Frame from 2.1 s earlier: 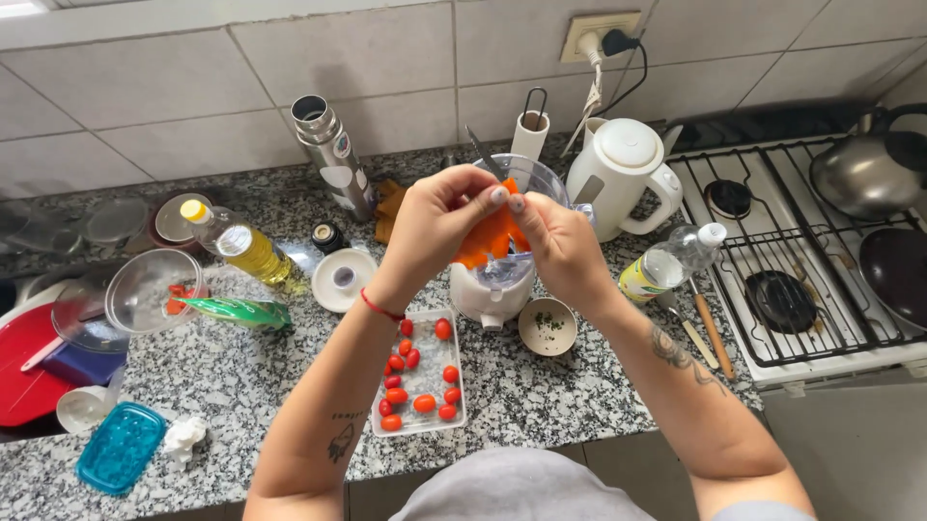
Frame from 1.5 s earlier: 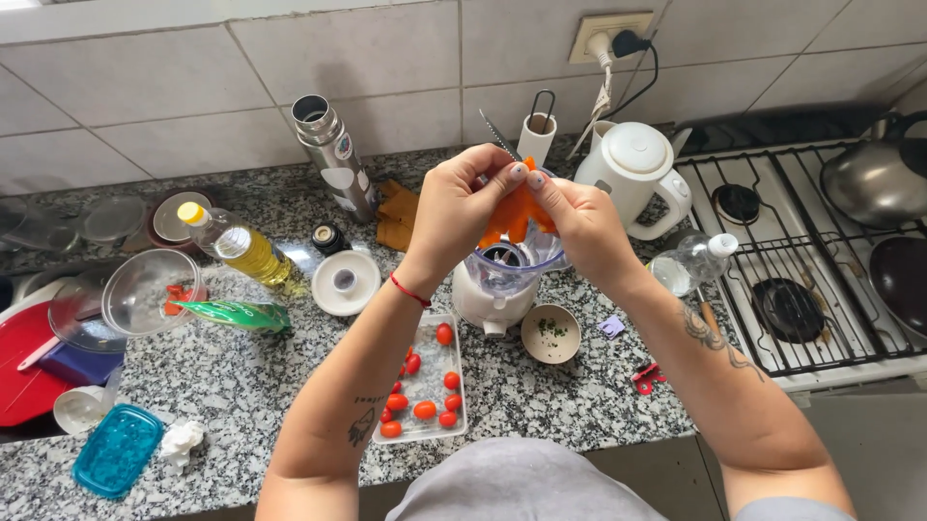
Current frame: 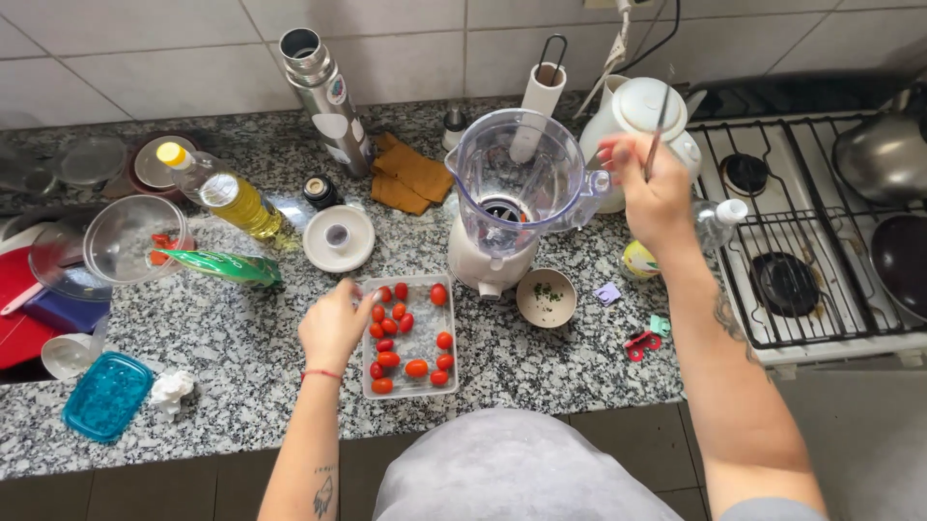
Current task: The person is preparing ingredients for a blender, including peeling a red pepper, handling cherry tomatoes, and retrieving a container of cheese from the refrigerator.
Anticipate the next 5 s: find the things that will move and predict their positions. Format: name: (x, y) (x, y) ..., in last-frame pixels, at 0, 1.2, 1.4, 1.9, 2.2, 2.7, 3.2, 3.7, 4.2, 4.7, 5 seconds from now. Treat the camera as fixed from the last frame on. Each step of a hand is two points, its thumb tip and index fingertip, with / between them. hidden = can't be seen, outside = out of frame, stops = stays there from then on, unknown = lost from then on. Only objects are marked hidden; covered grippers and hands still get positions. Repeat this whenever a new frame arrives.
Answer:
serrated knife with wooden handle: (653, 142) (550, 195) (563, 185) (430, 195) (401, 183) (401, 170) (447, 164) (425, 161) (390, 161) (432, 156) (399, 149)
red pepper piece: hidden (290, 362) (325, 308) (417, 243) (410, 234) (415, 221) (366, 197) (392, 215) (399, 202) (392, 194) (403, 197)
left hand: (375, 296)/(359, 301) (294, 356)/(293, 336) (316, 298)/(322, 289) (412, 209)/(414, 203) (408, 201)/(409, 205) (414, 190)/(412, 189) (353, 166)/(359, 173) (402, 187)/(392, 192) (412, 191)/(409, 179) (381, 170)/(386, 173) (400, 175)/(405, 178)
right hand: (618, 139)/(601, 151) (527, 170)/(493, 204) (542, 168)/(563, 185) (442, 228)/(463, 251) (419, 205)/(451, 254) (440, 198)/(460, 243) (464, 176)/(488, 220) (431, 191)/(467, 201) (424, 178)/(457, 220) (422, 213)/(456, 198) (423, 194)/(450, 215)

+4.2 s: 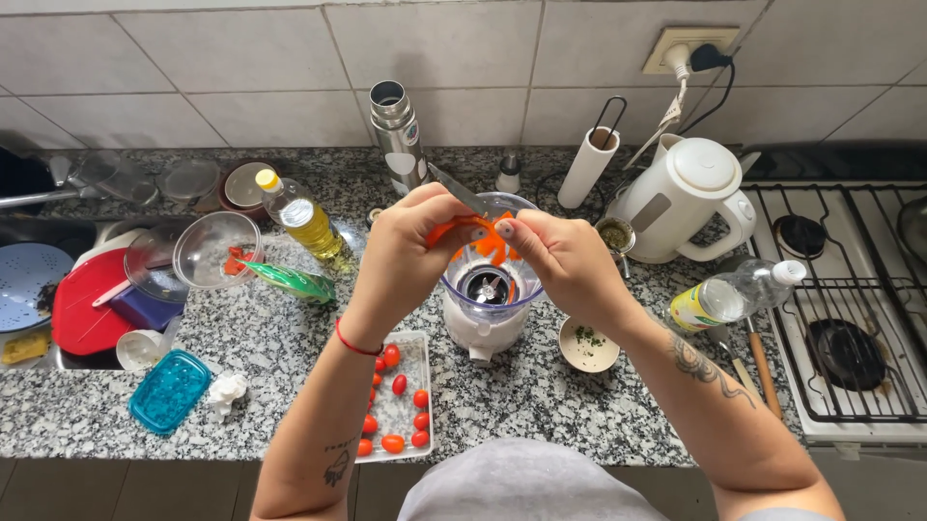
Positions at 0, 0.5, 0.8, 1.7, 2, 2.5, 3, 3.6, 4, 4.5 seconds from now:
serrated knife with wooden handle: (471, 201) (507, 199) (477, 191) (470, 202) (506, 190) (517, 196) (493, 199) (517, 201) (485, 188) (478, 196)
red pepper piece: (475, 237) (469, 229) (477, 233) (485, 251) (466, 230) (475, 245) (500, 250) (442, 210) (491, 237) (484, 249)
left hand: (488, 228)/(487, 218) (463, 208)/(465, 211) (479, 213)/(482, 216) (493, 229)/(476, 231) (477, 224)/(455, 228) (474, 221)/(467, 230) (506, 231)/(508, 224) (434, 200)/(441, 196) (497, 230)/(500, 227) (492, 232)/(497, 233)
right hand: (500, 218)/(523, 258) (494, 249)/(523, 237) (496, 232)/(515, 253) (509, 224)/(535, 282) (532, 213)/(561, 280) (516, 237)/(526, 246) (512, 226)/(512, 268) (537, 213)/(546, 265) (504, 209)/(516, 256) (491, 218)/(504, 259)

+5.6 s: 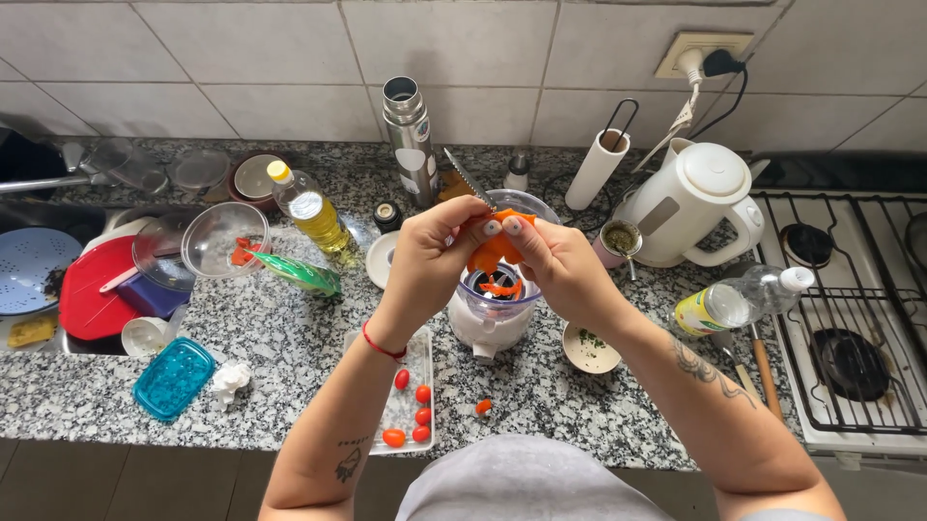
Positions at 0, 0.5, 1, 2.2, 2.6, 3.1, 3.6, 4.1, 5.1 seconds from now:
serrated knife with wooden handle: (481, 194) (510, 185) (492, 216) hidden (565, 278) (522, 220) (524, 207) (502, 190) (478, 196)
red pepper piece: (497, 243) (453, 214) (423, 285) (349, 332) (379, 318) (510, 265) (521, 245) (457, 200) (486, 229)
small red pepper scrap: (484, 407) (484, 407) (484, 407) (455, 419) (455, 280) hidden hidden hidden hidden
left hand: (501, 221)/(500, 226) (454, 200)/(449, 206) (426, 265)/(424, 269) (348, 312)/(361, 315) (372, 307)/(387, 302) (500, 256)/(500, 238) (520, 231)/(519, 222) (459, 186)/(459, 185) (491, 218)/(485, 219)
right hand: (506, 215)/(513, 269) (521, 214)/(561, 225) (502, 245)/(520, 194) (475, 422)/(472, 411) (525, 262)/(546, 278) (555, 247)/(538, 268) (534, 230)/(547, 264) (527, 215)/(535, 261) (489, 229)/(509, 249)

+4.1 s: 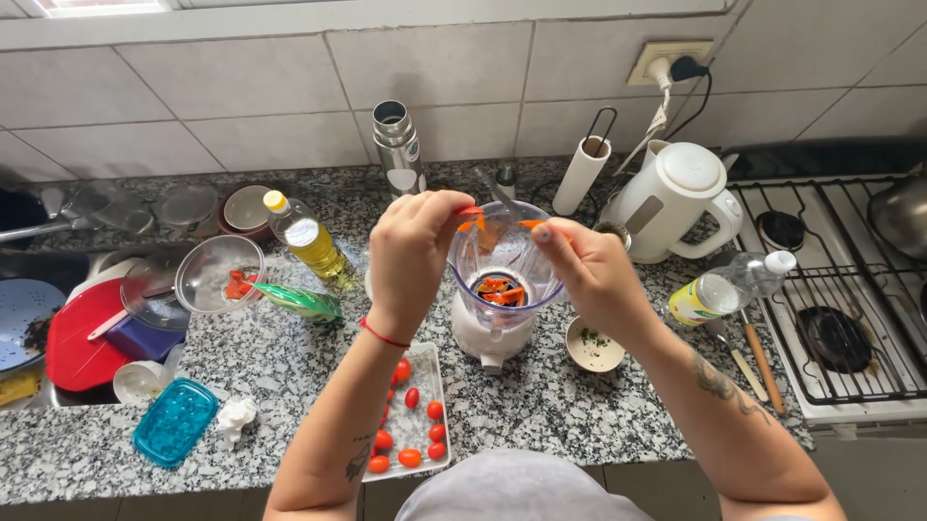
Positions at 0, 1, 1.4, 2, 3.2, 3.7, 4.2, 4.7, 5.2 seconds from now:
serrated knife with wooden handle: (511, 207) (488, 215) (478, 202) (539, 205) (509, 216) (532, 280) (556, 347) (400, 354) (197, 263)
red pepper piece: (469, 220) (499, 246) (501, 247) (482, 229) (522, 257) hidden hidden hidden hidden
red pepper piece: (240, 285) (240, 285) (240, 285) (240, 285) (240, 285) (240, 285) (247, 283) (236, 276) (145, 264)
left hand: (470, 207)/(470, 206) (504, 235)/(498, 236) (500, 232)/(495, 229) (476, 211)/(477, 207) (479, 250)/(497, 239) (265, 325)/(261, 320) (228, 290)/(243, 279) (224, 261)/(235, 263) (140, 251)/(152, 243)
right hand: (538, 230)/(548, 273) (502, 245)/(520, 262) (516, 230)/(518, 275) (516, 254)/(555, 243) (533, 251)/(538, 223) (648, 234)/(638, 222) (534, 339)/(544, 323) (384, 366)/(395, 342) (167, 299)/(196, 293)

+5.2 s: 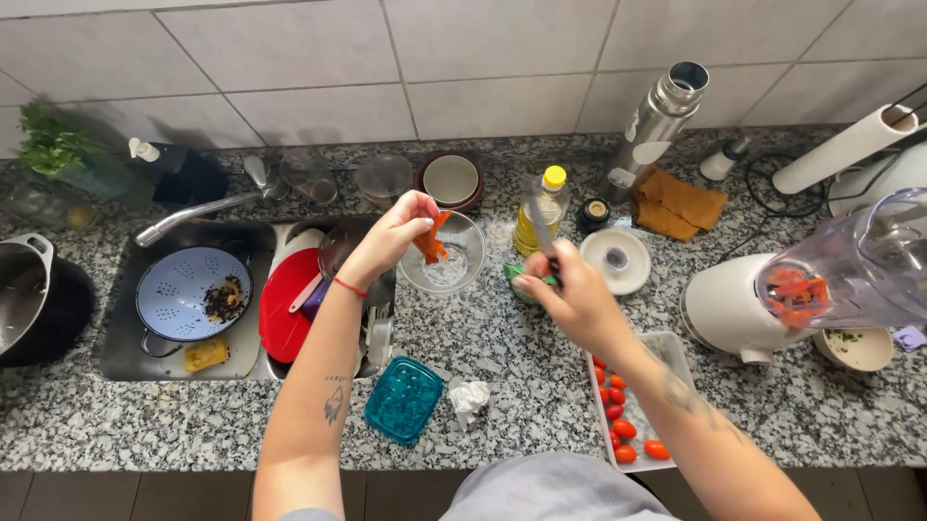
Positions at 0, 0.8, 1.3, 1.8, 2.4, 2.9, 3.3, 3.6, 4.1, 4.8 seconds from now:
serrated knife with wooden handle: (546, 243) outside outside outside outside outside outside outside outside outside
red pepper piece: (430, 239) (766, 279) outside outside outside outside outside outside outside outside
left hand: (431, 226)/(440, 216) (796, 281)/(811, 269) outside outside outside outside outside outside outside outside
right hand: (517, 282)/(538, 276) (903, 287)/(882, 297) outside outside outside outside outside outside outside outside

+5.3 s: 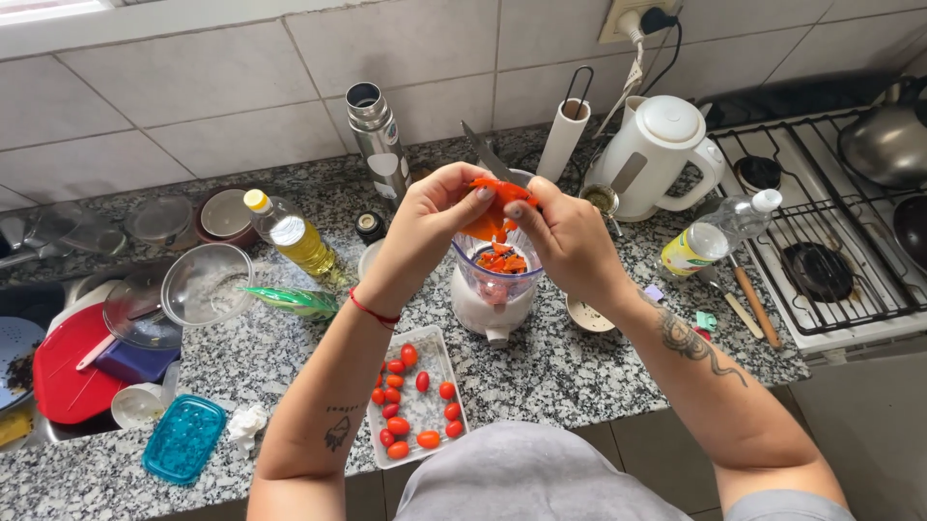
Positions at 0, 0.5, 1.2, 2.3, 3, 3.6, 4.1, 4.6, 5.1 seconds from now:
serrated knife with wooden handle: (495, 165) (492, 174) (520, 184) (494, 182) (535, 172) (524, 176) (517, 155) (530, 169) (497, 172)
red pepper piece: (495, 208) (499, 203) (467, 202) (502, 212) (427, 161) (494, 180) (497, 199) (457, 170) (481, 206)
left hand: (498, 190)/(508, 184) (490, 180)/(496, 184) (468, 186)/(467, 175) (497, 189)/(495, 193) (423, 145)/(430, 149) (500, 152)/(488, 166) (506, 181)/(504, 188) (454, 162)/(447, 167) (489, 191)/(481, 187)
right hand: (508, 206)/(528, 219) (517, 195)/(534, 250) (528, 213)/(577, 220) (513, 198)/(527, 246) (549, 201)/(573, 226) (493, 245)/(532, 212) (535, 164)/(540, 225) (542, 181)/(568, 231) (526, 189)/(546, 205)

